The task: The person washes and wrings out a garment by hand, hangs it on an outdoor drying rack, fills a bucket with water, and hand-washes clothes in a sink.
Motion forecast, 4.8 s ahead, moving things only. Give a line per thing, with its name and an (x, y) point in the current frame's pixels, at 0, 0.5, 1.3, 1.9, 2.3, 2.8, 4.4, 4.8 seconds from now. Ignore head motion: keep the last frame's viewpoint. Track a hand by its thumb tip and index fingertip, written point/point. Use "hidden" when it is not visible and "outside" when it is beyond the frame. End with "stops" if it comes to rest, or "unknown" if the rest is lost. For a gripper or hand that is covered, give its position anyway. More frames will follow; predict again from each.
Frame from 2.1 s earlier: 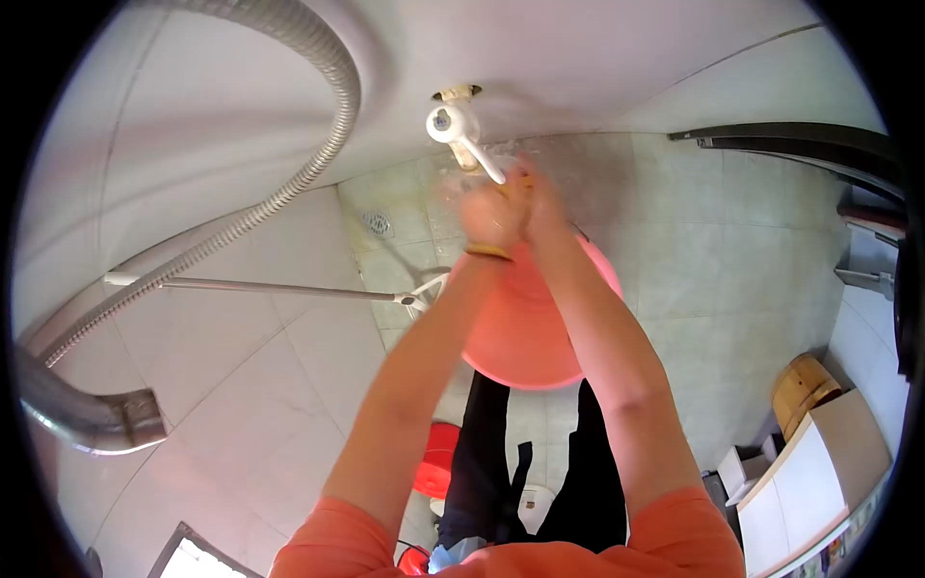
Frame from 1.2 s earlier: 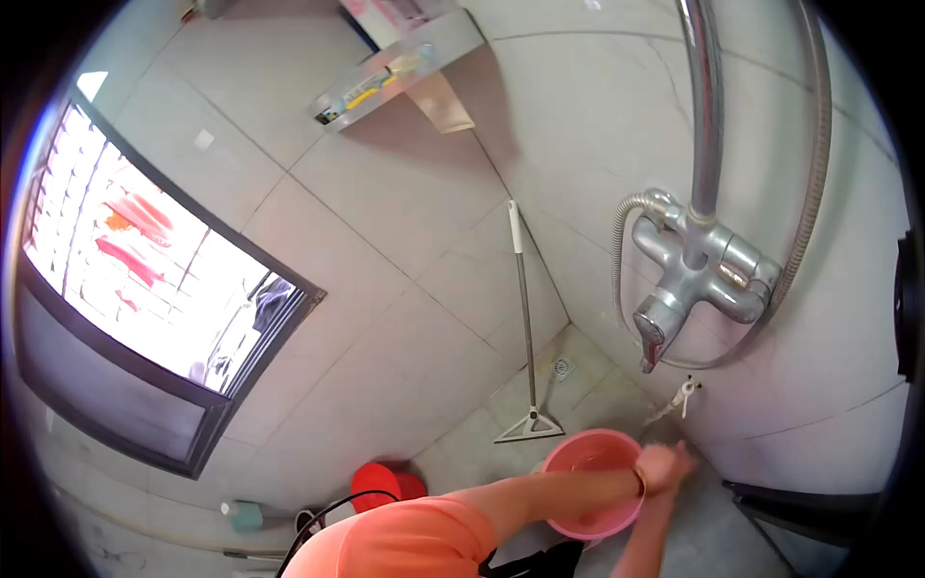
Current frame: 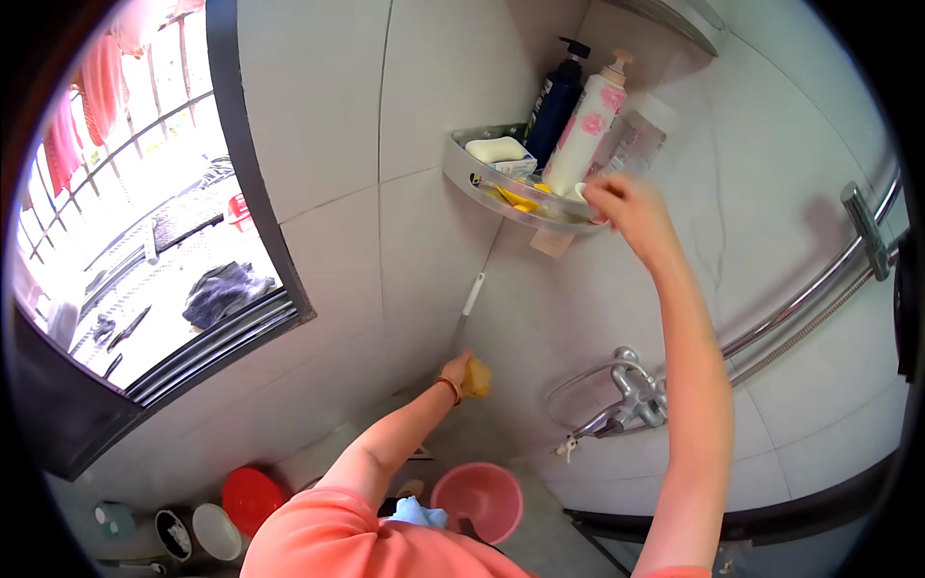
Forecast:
yellow underwear: (476, 379) (444, 363) (461, 353) (514, 375) (554, 391) (562, 387) (530, 386) (539, 389)
yellow soap bar: (523, 197) (516, 197) (592, 186) (569, 371) (567, 388) (545, 380) (541, 367) (558, 366)
left hand: (468, 350)/(474, 362) (435, 337)/(442, 347) (446, 328)/(465, 333) (559, 363)/(572, 368) (553, 362)/(563, 372) (541, 369)/(548, 375) (536, 365)/(544, 368) (539, 362)/(547, 364)
right hand: (585, 199)/(586, 203) (510, 186)/(521, 182) (592, 202)/(592, 170) (567, 372)/(571, 362) (581, 373)/(577, 373) (544, 379)/(548, 370) (546, 366)/(545, 357) (552, 363)/(551, 356)

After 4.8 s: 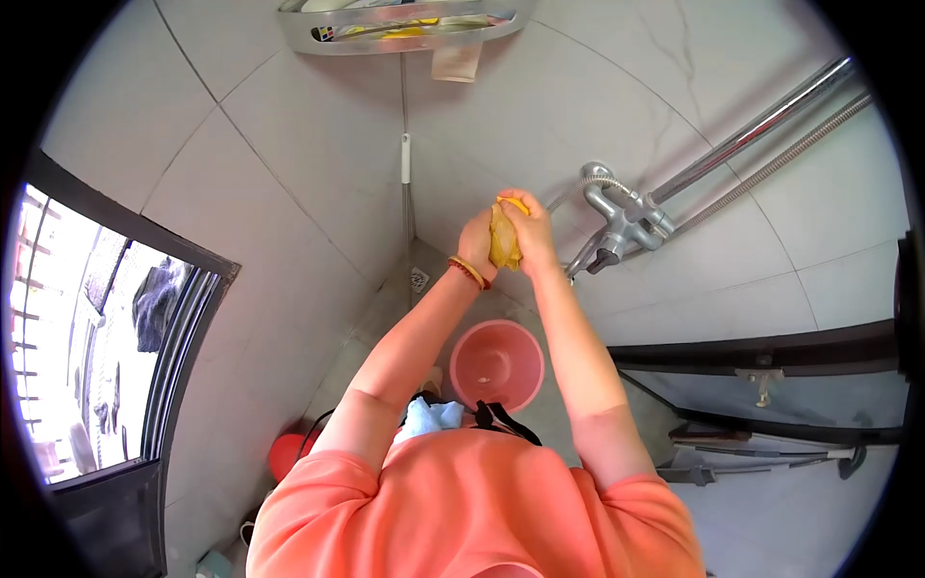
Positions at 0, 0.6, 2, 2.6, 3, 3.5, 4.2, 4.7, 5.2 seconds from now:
yellow underwear: (503, 238) (484, 235) (414, 225) (385, 184) (387, 197) (389, 215) (361, 238) (412, 236) (537, 301)
yellow soap bar: (515, 205) (499, 219) (467, 53) (395, 196) (393, 198) (429, 183) (383, 28) stops
left hand: (491, 207)/(503, 206) (476, 205)/(491, 204) (386, 198)/(411, 197) (374, 180)/(387, 178) (397, 184)/(410, 183) (369, 182)/(383, 185) (338, 210)/(354, 214) (396, 201)/(412, 208) (561, 331)/(559, 322)
right hand: (506, 204)/(502, 196) (496, 218)/(492, 204) (438, 31)/(418, 25) (376, 195)/(370, 187) (381, 195)/(373, 187) (409, 176)/(411, 164) (353, 3)/outside (480, 184)/(466, 189) (552, 290)/(542, 296)

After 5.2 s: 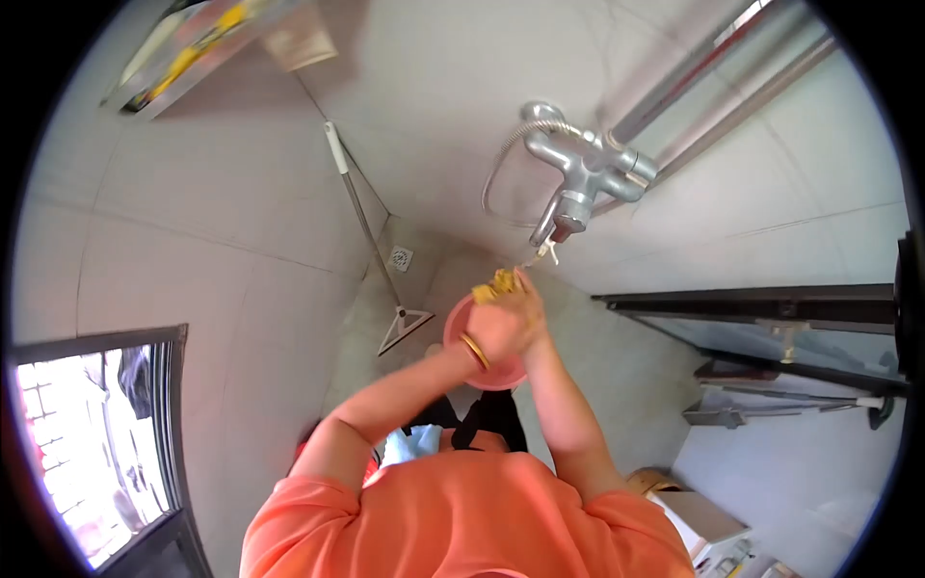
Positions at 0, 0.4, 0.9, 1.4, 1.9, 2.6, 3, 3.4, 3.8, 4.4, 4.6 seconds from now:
yellow underwear: (496, 286) (542, 282) (536, 277) (525, 276) (515, 276) (536, 264) (532, 264) (529, 263) (520, 276) (524, 262) (538, 274)
left hand: (528, 320)/(525, 309) (566, 280)/(551, 285) (545, 270)/(533, 274) (541, 262)/(535, 255) (521, 257)/(517, 260) (547, 277)/(541, 274) (531, 262)/(522, 256) (530, 260)/(528, 262) (533, 258)/(529, 254) (524, 259)/(522, 255) (544, 275)/(543, 266)
right hand: (515, 267)/(504, 277) (542, 281)/(530, 286) (547, 273)/(537, 273) (525, 262)/(526, 263) (525, 253)/(521, 255) (537, 258)/(529, 254) (528, 262)/(521, 259) (540, 259)/(530, 259) (527, 261)/(519, 261) (539, 268)/(538, 267) (538, 262)/(528, 258)

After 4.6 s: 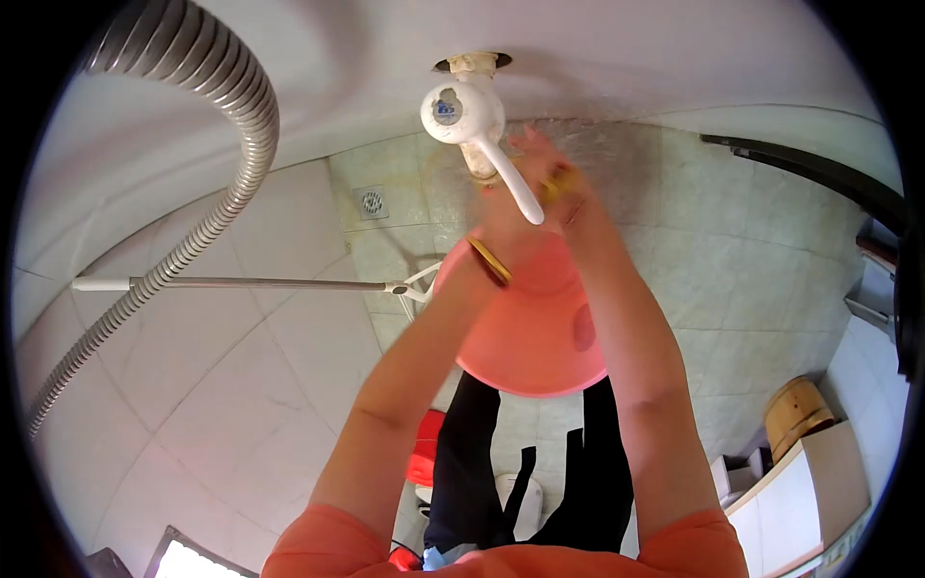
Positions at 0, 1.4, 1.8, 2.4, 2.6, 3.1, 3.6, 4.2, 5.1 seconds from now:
yellow underwear: (549, 182) (522, 154) (508, 177) (496, 197) (510, 172) (381, 199) (319, 227) (307, 231) outside
pink plastic basin: (528, 305) (528, 305) (528, 305) (528, 305) (528, 305) (535, 302) (532, 270) (539, 239) (535, 250)
left hand: (561, 185)/(550, 160) (531, 148)/(524, 152) (475, 134)/(480, 130) (494, 129)/(497, 122) (523, 140)/(527, 132) (360, 156)/(376, 169) (283, 194)/(310, 197) (265, 217)/(296, 201) unknown
right hand: (538, 145)/(513, 143) (517, 160)/(494, 164) (525, 135)/(505, 153) (508, 138)/(485, 146) (525, 118)/(502, 124) (578, 231)/(593, 205) (587, 210)/(602, 210) (630, 209)/(650, 190) outside

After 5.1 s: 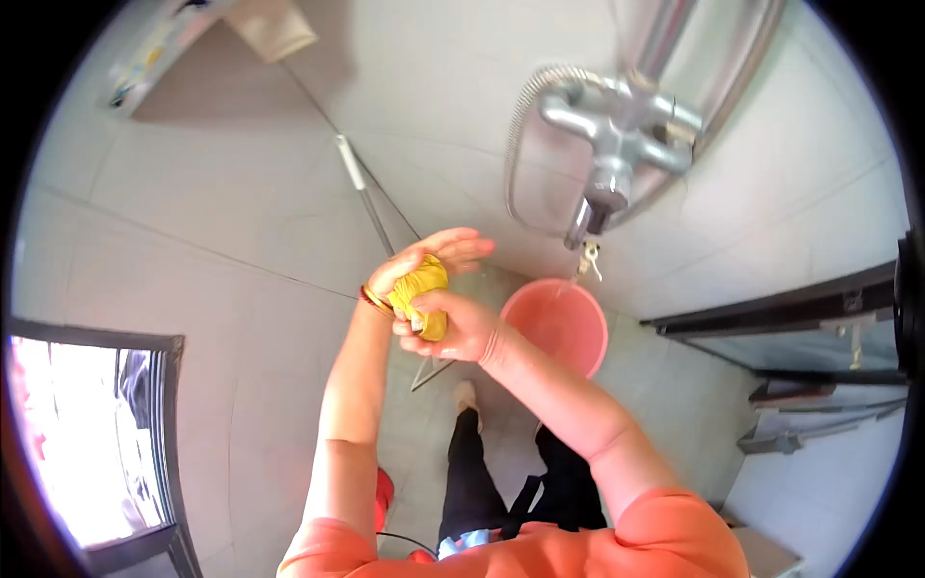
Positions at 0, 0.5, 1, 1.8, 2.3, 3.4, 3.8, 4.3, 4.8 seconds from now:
yellow underwear: (421, 295) (332, 275) (283, 289) (223, 309) (172, 493) outside outside outside outside
left hand: (419, 252)/(474, 231) (356, 168)/(355, 215) (357, 153)/(375, 169) (196, 327)/(210, 319) (134, 512)/(136, 506) outside outside outside outside
right hand: (416, 302)/(405, 314) (321, 284)/(333, 284) (381, 221)/(396, 218) (232, 290)/(232, 262) (165, 443)/(167, 427) (189, 577)/(190, 573) outside outside (202, 570)/(206, 559)

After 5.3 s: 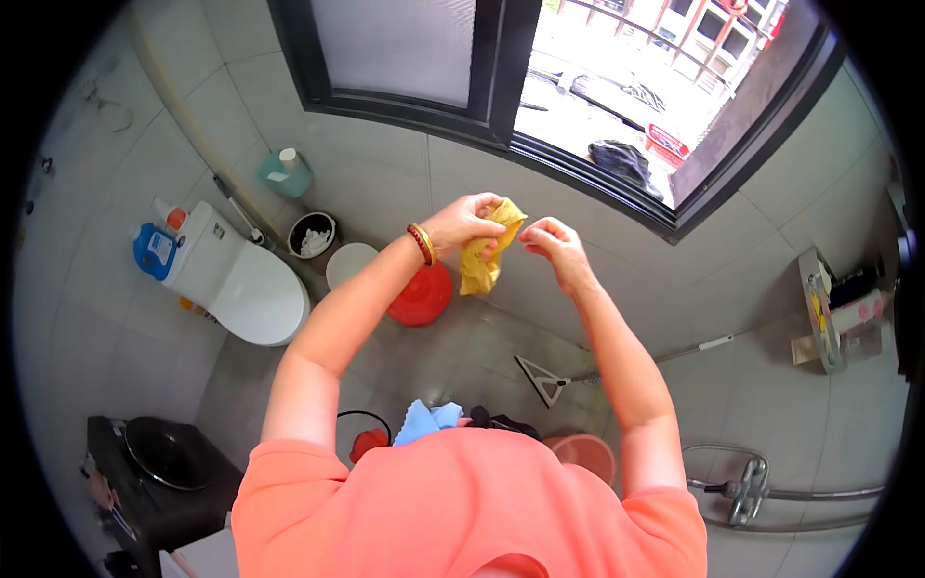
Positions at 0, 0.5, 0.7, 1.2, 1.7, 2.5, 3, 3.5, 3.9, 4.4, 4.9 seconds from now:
yellow underwear: (488, 249) (462, 254) (477, 238) (497, 261) (520, 261) (532, 285) (561, 241) (534, 248) (519, 217) (539, 273) (550, 261)
left hand: (507, 224)/(512, 216) (471, 218)/(474, 209) (444, 198)/(444, 197) (473, 232)/(465, 182) (481, 230)/(489, 222) (529, 233)/(558, 235) (470, 215)/(490, 210) (490, 203)/(497, 177) (551, 224)/(552, 202) (519, 299)/(518, 299) (470, 213)/(475, 214)
right hand: (531, 232)/(525, 232) (524, 222)/(516, 223) (550, 209)/(541, 212) (563, 219)/(563, 205) (582, 226)/(566, 204) (569, 274)/(561, 273) (630, 223)/(618, 219) (617, 237)/(618, 230) (533, 230)/(534, 210) (544, 201)/(540, 189) (637, 261)/(634, 253)

